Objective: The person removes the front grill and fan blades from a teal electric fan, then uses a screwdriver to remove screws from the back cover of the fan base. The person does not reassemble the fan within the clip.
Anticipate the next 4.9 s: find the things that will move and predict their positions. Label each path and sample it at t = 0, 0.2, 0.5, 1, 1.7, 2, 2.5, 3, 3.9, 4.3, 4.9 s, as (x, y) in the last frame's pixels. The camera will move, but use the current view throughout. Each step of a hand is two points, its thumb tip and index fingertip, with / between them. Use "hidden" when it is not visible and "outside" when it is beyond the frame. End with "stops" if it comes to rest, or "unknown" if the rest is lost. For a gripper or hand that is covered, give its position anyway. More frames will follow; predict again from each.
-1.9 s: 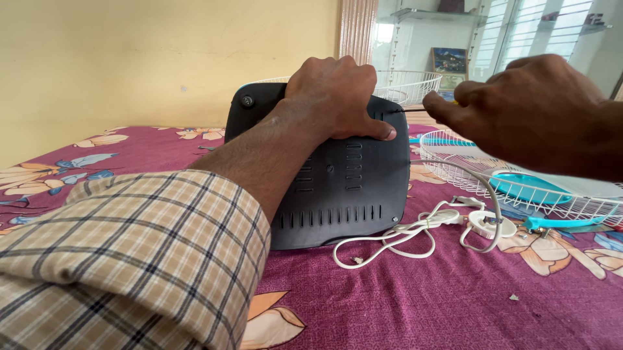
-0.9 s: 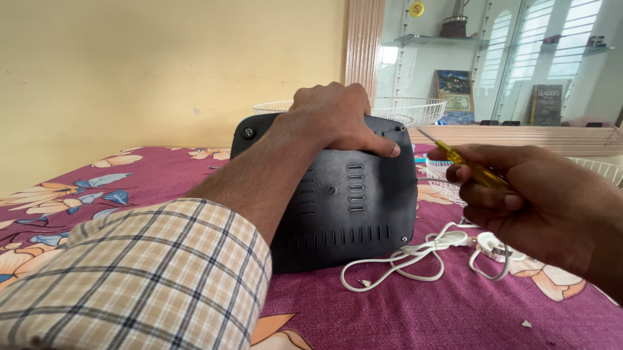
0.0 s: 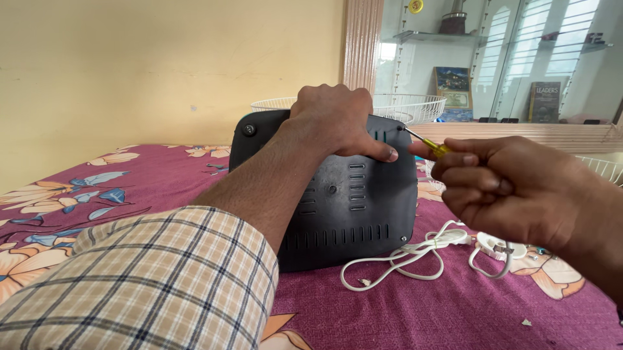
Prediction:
yellow-handled screwdriver: (438, 149) (437, 144) (440, 140) (424, 128) (472, 150) (442, 146) (442, 148) (434, 131) (486, 154) (450, 155) (434, 138)
left hand: (394, 166)/(352, 120) (394, 166)/(352, 121) (392, 166)/(352, 122) (391, 165)/(356, 118) (394, 167)/(352, 123) (392, 167)/(350, 121) (393, 167)/(350, 122) (392, 167)/(355, 123) (394, 168)/(357, 124) (394, 168)/(354, 121) (376, 70)/(380, 94)
right hand: (461, 148)/(424, 153) (463, 146)/(430, 147) (452, 126)/(425, 149) (455, 144)/(456, 135) (484, 140)/(452, 150) (469, 149)/(428, 152) (459, 141)/(423, 150) (440, 130)/(434, 138) (486, 141)/(470, 153) (464, 145)/(439, 161) (450, 139)/(443, 145)

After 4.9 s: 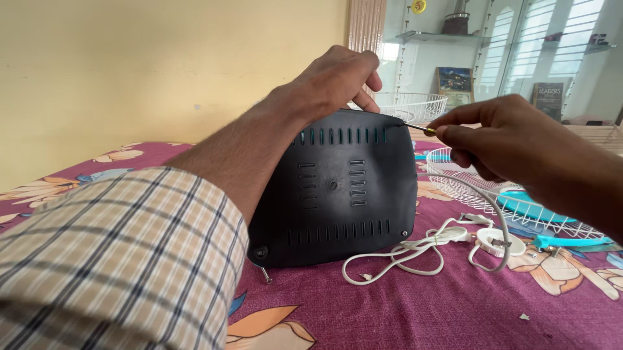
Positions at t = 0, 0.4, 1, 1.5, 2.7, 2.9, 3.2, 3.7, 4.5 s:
yellow-handled screwdriver: (429, 130) (419, 127) (460, 138) (463, 153) (452, 120) (440, 122) (453, 128) (459, 154) (450, 149)
left hand: (372, 63)/(377, 87) (365, 71)/(368, 96) (314, 51)/(300, 46) (275, 142)/(276, 149) (292, 155)/(279, 136) (294, 158)/(279, 138) (290, 157)/(279, 140) (286, 155)/(274, 143) (287, 155)/(274, 142)
right hand: (445, 131)/(439, 138) (447, 143)/(440, 131) (456, 154)/(449, 133) (464, 139)/(451, 152) (444, 132)/(439, 124) (453, 133)/(438, 121) (455, 137)/(437, 120) (462, 137)/(443, 147) (456, 140)/(436, 147)

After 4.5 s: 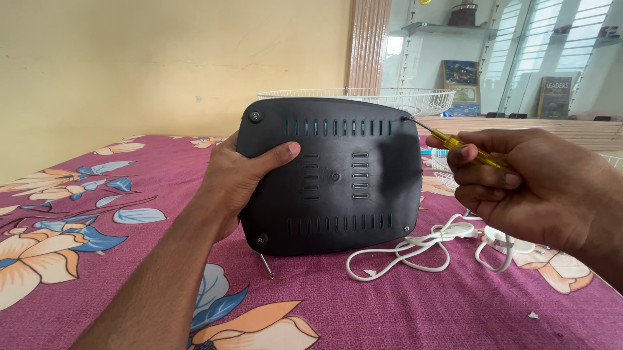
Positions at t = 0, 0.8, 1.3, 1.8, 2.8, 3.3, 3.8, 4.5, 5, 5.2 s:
yellow-handled screwdriver: (465, 149) (446, 117) (452, 128) (498, 128) (470, 146) (444, 133) (463, 118) (502, 123) (478, 153) (480, 154)
right hand: (472, 139)/(451, 146) (457, 113)/(454, 117) (459, 146)/(451, 125) (504, 141)/(496, 125) (471, 128)/(454, 134) (457, 135)/(447, 136) (457, 134)/(449, 117) (497, 138)/(487, 112) (481, 139)/(465, 146) (483, 140)/(474, 148)

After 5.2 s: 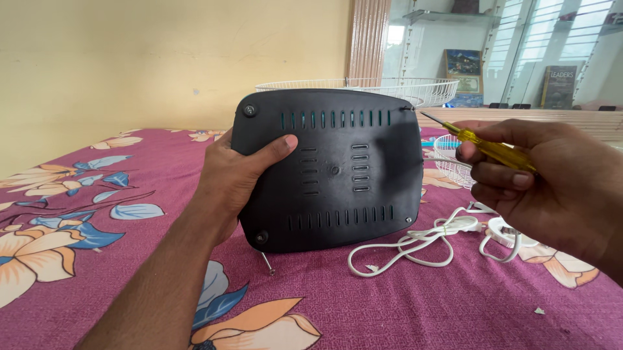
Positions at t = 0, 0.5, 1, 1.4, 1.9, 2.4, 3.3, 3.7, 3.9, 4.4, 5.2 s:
yellow-handled screwdriver: (482, 144) (470, 146) (470, 145) (458, 125) (478, 118) (502, 169) (425, 269) stops
small dark screw: (408, 108) (408, 108) (408, 108) (408, 108) (408, 108) (408, 108) (408, 108) (408, 108) (408, 108) (402, 104) (450, 118)
left hand: (292, 143)/(280, 131) (293, 145)/(281, 133) (295, 147)/(281, 133) (295, 149)/(279, 134) (294, 146)/(280, 134) (291, 142)/(280, 132) (291, 142)/(281, 135) (290, 140)/(280, 132) (290, 138)/(278, 131) (293, 139)/(279, 130) (294, 127)/(228, 72)
right hand: (484, 129)/(475, 138) (469, 130)/(456, 139) (473, 132)/(460, 141) (464, 125)/(454, 122) (470, 131)/(456, 117) (496, 179)/(494, 171) (427, 280)/(409, 247) (461, 153)/(448, 156) (460, 75)/(440, 104) (403, 108)/(405, 123) (460, 132)/(442, 151)

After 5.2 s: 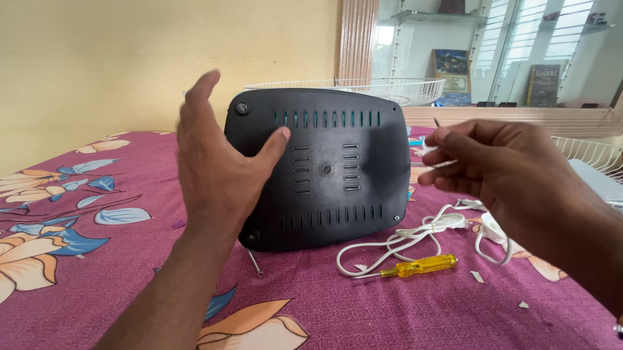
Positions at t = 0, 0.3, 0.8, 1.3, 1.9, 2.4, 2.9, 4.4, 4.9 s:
yellow-handled screwdriver: (414, 267) (414, 267) (414, 267) (414, 267) (414, 267) (414, 267) (414, 267) (406, 263) (435, 160)
small dark screw: (436, 122) (426, 145) (404, 168) (389, 158) hidden hidden (522, 240) hidden hidden
left hand: (283, 130)/(217, 75) (334, 135)/(328, 111) (402, 163)/(397, 169) (382, 155)/(384, 155) (410, 171)/(409, 153) (454, 179)/(452, 166) (442, 192)/(448, 178) (260, 110)/(216, 97) (283, 135)/(243, 128)
right hand: (446, 136)/(429, 154) (436, 156)/(424, 170) (405, 173)/(406, 179) (407, 163)/(396, 168) (542, 178)/(539, 181) (529, 243)/(535, 244) (531, 240)/(533, 240) (424, 271)/(415, 262) (445, 185)/(451, 186)

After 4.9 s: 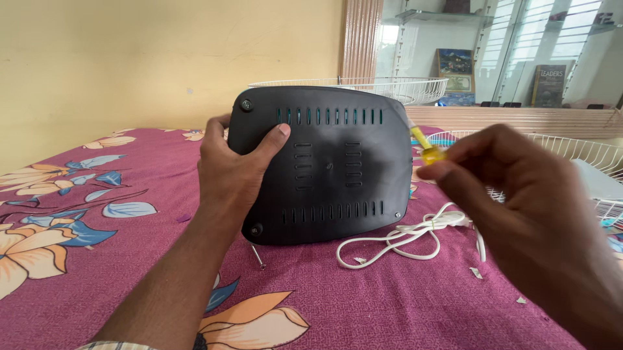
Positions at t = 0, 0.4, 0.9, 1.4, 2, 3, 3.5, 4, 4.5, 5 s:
yellow-handled screwdriver: (431, 155) (428, 191) (449, 203) (473, 210) (452, 238) (435, 233) (412, 228) (451, 218) (437, 233) (431, 232)
left hand: (285, 130)/(246, 124) (274, 133)/(265, 141) (277, 150)/(269, 159) (280, 158)/(272, 158) (282, 154)/(272, 160) stops
right hand: (440, 178)/(446, 179) (428, 196)/(433, 194) (448, 207)/(445, 198) (459, 215)/(459, 203) (443, 242)/(458, 243) (431, 233)/(438, 230) (416, 242)/(419, 233) (440, 235)/(438, 214) (445, 230)/(437, 231) (436, 238)/(430, 229)

